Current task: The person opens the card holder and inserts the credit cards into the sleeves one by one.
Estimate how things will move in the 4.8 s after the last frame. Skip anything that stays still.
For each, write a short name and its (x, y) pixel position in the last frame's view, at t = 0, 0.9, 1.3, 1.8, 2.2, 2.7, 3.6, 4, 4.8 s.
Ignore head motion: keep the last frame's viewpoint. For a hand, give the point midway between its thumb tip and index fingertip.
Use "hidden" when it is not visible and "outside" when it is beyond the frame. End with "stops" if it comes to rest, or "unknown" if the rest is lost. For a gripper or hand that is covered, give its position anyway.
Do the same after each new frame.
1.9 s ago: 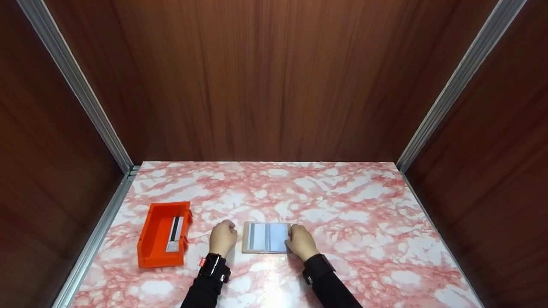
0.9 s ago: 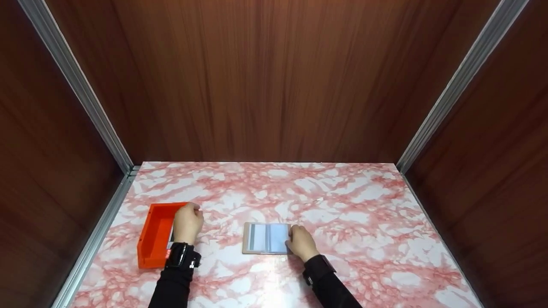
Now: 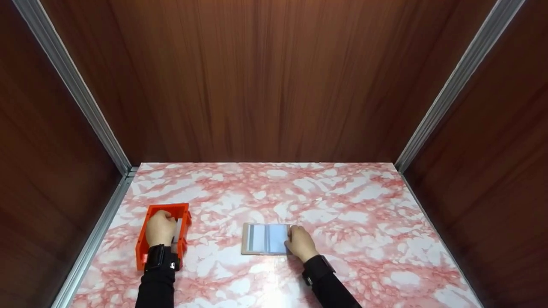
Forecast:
left hand: (175, 215) (176, 231) (174, 231) (174, 232) (176, 231) (176, 229) (173, 224) stops

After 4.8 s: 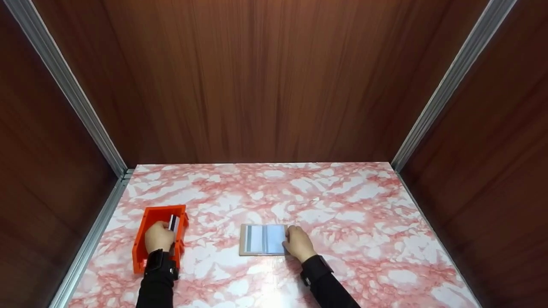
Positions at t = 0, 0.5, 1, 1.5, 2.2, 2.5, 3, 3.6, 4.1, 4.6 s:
white card with black magnetic stripe: (173, 226) (172, 225) (169, 221) (168, 216) (179, 208) (190, 209) (210, 213) (229, 221) (243, 224) (255, 226)
left hand: (173, 227) (168, 224) (164, 219) (164, 213) (175, 208) (186, 208) (207, 213) (225, 219) (238, 222) (252, 225)
right hand: (291, 237) (291, 237) (291, 237) (290, 237) (290, 237) (291, 237) (291, 237) (290, 236) (290, 235) (284, 226)

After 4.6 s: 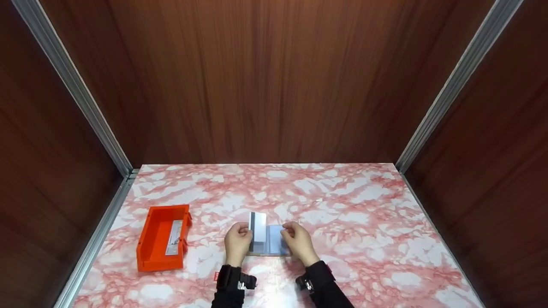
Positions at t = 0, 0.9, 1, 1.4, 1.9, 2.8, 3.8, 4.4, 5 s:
white card with black magnetic stripe: (258, 227) (273, 231) (273, 231) (274, 231) (273, 231) (279, 230) (275, 233) stops
left hand: (254, 225) (269, 229) (269, 229) (271, 230) (269, 230) (255, 229) (249, 233) stops

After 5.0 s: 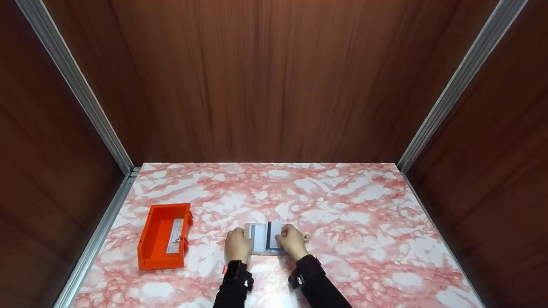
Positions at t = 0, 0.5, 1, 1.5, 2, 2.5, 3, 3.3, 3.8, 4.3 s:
white card with black magnetic stripe: (274, 235) (273, 236) (272, 237) (269, 237) (265, 237) (263, 237) (261, 238) stops
right hand: (284, 233) (284, 234) (283, 234) (280, 235) (276, 234) stops

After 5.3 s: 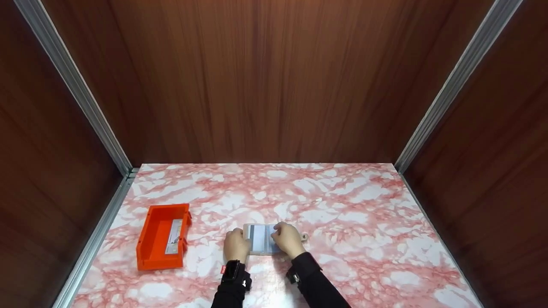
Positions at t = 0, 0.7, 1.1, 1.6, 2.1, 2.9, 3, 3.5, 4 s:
right hand: (278, 229) (293, 230) (296, 233) stops

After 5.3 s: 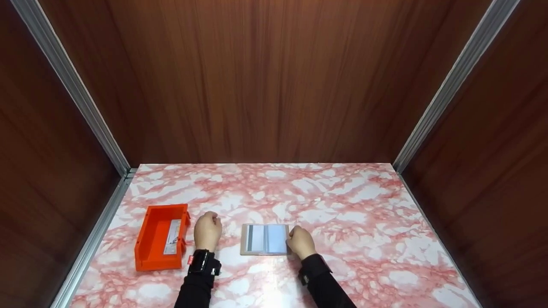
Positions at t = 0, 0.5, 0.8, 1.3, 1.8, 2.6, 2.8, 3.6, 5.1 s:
left hand: (222, 214) (204, 207) (191, 205) (177, 212) (176, 219) (176, 228) stops

